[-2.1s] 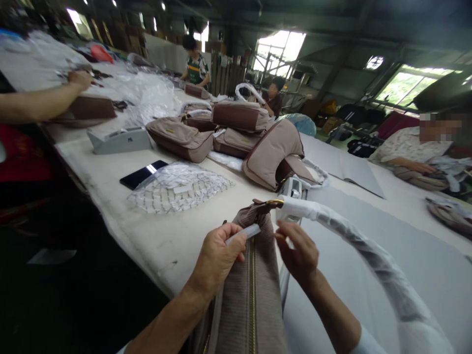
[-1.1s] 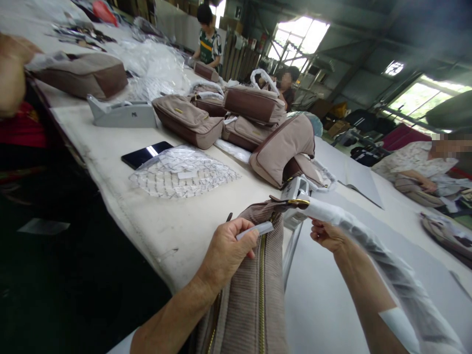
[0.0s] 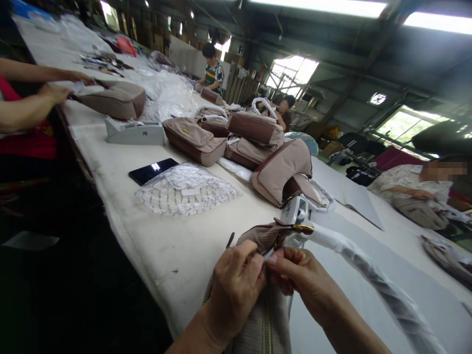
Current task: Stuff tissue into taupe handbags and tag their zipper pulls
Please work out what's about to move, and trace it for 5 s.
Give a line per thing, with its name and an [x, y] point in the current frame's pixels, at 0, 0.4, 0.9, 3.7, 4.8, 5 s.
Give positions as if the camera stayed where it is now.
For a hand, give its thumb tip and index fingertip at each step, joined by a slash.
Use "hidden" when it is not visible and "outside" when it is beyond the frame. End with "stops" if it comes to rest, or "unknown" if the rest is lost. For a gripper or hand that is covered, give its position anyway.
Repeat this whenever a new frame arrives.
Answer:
taupe corduroy handbag with wrapped handle: [262, 305] [267, 306] [269, 315] [262, 304] [266, 320] [262, 319]
white zipper pull wrap: hidden hidden hidden [234, 230] [256, 254] [258, 253]
left hand: [259, 261]/[264, 261] [261, 262]/[268, 267] [260, 262]/[264, 267] [236, 227]/[235, 230] [258, 258]/[257, 257] [262, 256]/[264, 256]
right hand: [266, 257]/[276, 275] [267, 257]/[277, 274] [275, 274]/[283, 266] unknown

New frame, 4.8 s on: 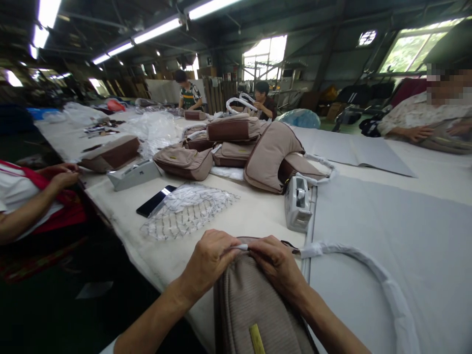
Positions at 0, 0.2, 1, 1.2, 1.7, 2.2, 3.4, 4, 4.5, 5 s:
taupe corduroy handbag with wrapped handle: [257, 305] [254, 304] [246, 305] [246, 305] [244, 305] [245, 305] [248, 278] [247, 282] [243, 292] [240, 295]
left hand: [241, 250]/[242, 249] [246, 248]/[250, 247] [242, 242]/[241, 245] [242, 243]/[243, 245] [235, 247]/[241, 249] [232, 248]/[241, 250] [236, 251]/[235, 258] [235, 249]/[235, 256] [230, 251]/[235, 253] [229, 255]/[234, 254]
right hand: [253, 252]/[244, 250] [258, 250]/[250, 236] [247, 247]/[246, 244] [245, 246]/[243, 250] [244, 248]/[237, 247] [240, 248]/[240, 254] [308, 206]/[310, 210] [305, 219]/[308, 225] [267, 233]/[275, 241] [237, 249]/[244, 254]

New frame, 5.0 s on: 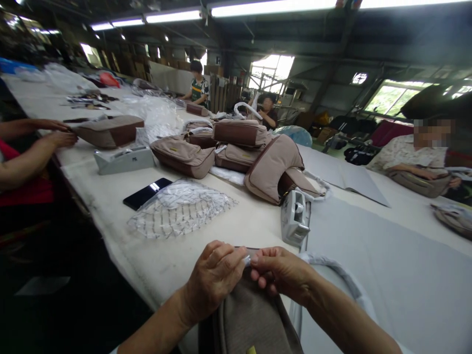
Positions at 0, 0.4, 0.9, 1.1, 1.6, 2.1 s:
taupe corduroy handbag with wrapped handle: [251, 313] [252, 314] [257, 325] [248, 329] [245, 336] [241, 341]
white zipper pull wrap: [246, 260] [247, 262] [243, 267] [238, 268] [246, 266] hidden
left hand: [239, 266]/[245, 266] [240, 265]/[244, 273] [242, 267]/[242, 273] [241, 271]/[238, 276] [244, 268]/[234, 269] [239, 262]/[234, 263]
right hand: [249, 261]/[254, 267] [247, 266]/[251, 271] [249, 274]/[258, 259] [244, 275]/[253, 263] [241, 273]/[243, 265] [244, 267]/[239, 268]

